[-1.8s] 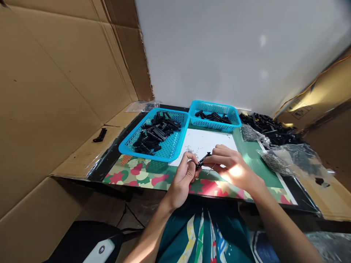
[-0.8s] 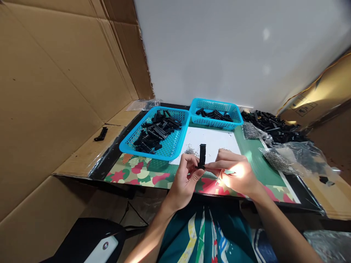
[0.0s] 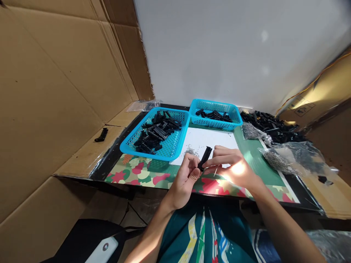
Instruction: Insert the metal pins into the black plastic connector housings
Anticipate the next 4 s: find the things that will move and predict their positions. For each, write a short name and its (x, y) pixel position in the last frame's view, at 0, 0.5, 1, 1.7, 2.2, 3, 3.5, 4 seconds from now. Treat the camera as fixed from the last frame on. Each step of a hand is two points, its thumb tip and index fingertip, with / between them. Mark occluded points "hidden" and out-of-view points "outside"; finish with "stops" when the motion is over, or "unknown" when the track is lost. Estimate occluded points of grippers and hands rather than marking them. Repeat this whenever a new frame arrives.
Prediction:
black plastic connector housing: (205, 159) (206, 158) (204, 159) (200, 163) (205, 159) (222, 114) hidden hidden
thin metal pick tool: (216, 171) (214, 164) (211, 157) (208, 149) hidden hidden hidden hidden
left hand: (199, 166)/(196, 169) (204, 164)/(201, 159) (202, 163)/(204, 161) (202, 163)/(205, 162) (202, 164)/(205, 161) (160, 135)/(162, 131) (158, 135)/(160, 134) (166, 118)/(170, 125)
right hand: (206, 167)/(204, 170) (209, 161)/(206, 164) (210, 152)/(203, 153) (202, 152)/(204, 157) (212, 145)/(208, 147) (219, 114)/(217, 113) (206, 149)/(205, 149) (207, 153)/(204, 154)

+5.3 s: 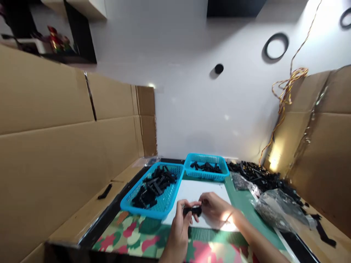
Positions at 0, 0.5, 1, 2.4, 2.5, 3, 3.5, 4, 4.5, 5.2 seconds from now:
black plastic connector housing: (192, 211) (191, 208) (189, 205) (194, 205) (195, 204) (202, 212) stops
thin metal pick tool: hidden hidden hidden hidden hidden hidden (209, 206) (210, 203) (209, 191) (208, 196)

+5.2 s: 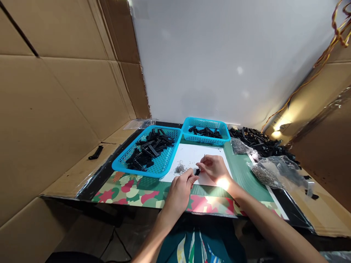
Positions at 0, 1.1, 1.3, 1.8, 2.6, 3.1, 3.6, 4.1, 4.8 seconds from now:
black plastic connector housing: (196, 173) (184, 165) (182, 163) (186, 164) (187, 165) (184, 163) (187, 164) (188, 165) (196, 170)
right hand: (194, 163)/(200, 168) (189, 166)/(190, 167) (191, 164)/(193, 165) (190, 172)/(191, 172) (194, 170)/(194, 172) (196, 174)/(193, 180) (193, 175)/(190, 180) (190, 177)/(189, 182) (199, 169)/(197, 173)

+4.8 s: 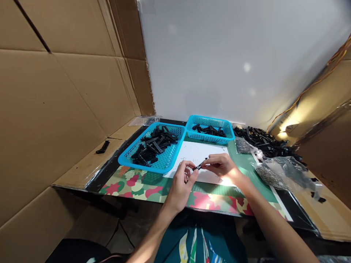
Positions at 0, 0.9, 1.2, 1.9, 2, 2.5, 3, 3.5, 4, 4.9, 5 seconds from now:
black plastic connector housing: (199, 167) (198, 172) (197, 172) (202, 170) (206, 165) (216, 143) (230, 160) (225, 153) (221, 147) (217, 143) (217, 143)
thin metal pick tool: hidden (204, 156) (203, 158) hidden hidden hidden (229, 148) (233, 142) hidden hidden hidden
left hand: (195, 168)/(194, 169) (198, 174)/(200, 175) (197, 174)/(199, 176) (200, 172)/(202, 173) (203, 167)/(205, 167) (222, 148)/(222, 147) (231, 163)/(234, 161) (222, 158)/(224, 155) (218, 150)/(217, 148) (214, 147)/(214, 143) (214, 147)/(214, 143)
right hand: (202, 167)/(200, 170) (200, 158)/(202, 163) (197, 161)/(199, 166) (205, 159)/(205, 162) (214, 153)/(212, 155) (230, 142)/(227, 144) (237, 138)/(233, 141) (241, 138)/(236, 139) (230, 138)/(225, 142) (227, 139)/(222, 138) (224, 141)/(222, 139)

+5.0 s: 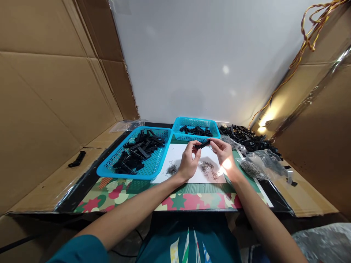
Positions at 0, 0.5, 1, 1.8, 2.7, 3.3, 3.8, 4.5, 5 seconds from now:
black plastic connector housing: (203, 145) (211, 138) (213, 133) hidden hidden hidden hidden hidden hidden
black plastic connector housing: hidden hidden hidden hidden (180, 97) (211, 166) (206, 162) stops
left hand: (201, 149)/(201, 145) (202, 151)/(202, 139) (153, 145)/(155, 145) (142, 153)/(144, 153) (177, 105)/(176, 104) (207, 169)/(208, 175) (207, 166)/(208, 171) (210, 171)/(208, 172) (208, 169)/(207, 173)
right hand: (210, 142)/(208, 140) (215, 133)/(213, 135) (213, 130)/(213, 129) unknown

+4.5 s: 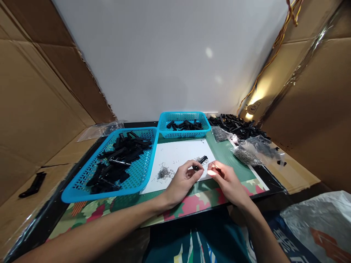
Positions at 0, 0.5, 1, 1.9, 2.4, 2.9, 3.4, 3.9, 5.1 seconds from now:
black plastic connector housing: (200, 162) (201, 163) (202, 167) (201, 171) (204, 181) (204, 180) (203, 180) (204, 179) (204, 168)
thin metal pick tool: hidden hidden hidden hidden (213, 172) (214, 171) (213, 172) (222, 171) hidden
left hand: (206, 171)/(204, 172) (204, 169)/(203, 173) (197, 161)/(202, 165) (206, 180)/(207, 166) (208, 190)/(204, 181) (208, 188)/(204, 183) (208, 186)/(205, 181) (207, 185)/(206, 179) (209, 178)/(212, 183)
right hand: (209, 169)/(211, 176) (203, 168)/(203, 173) (214, 164)/(213, 169) (213, 166)/(216, 173) (210, 175)/(215, 182) (210, 173)/(215, 182) (211, 172)/(218, 181) (217, 170)/(217, 176) (208, 179)/(208, 181)

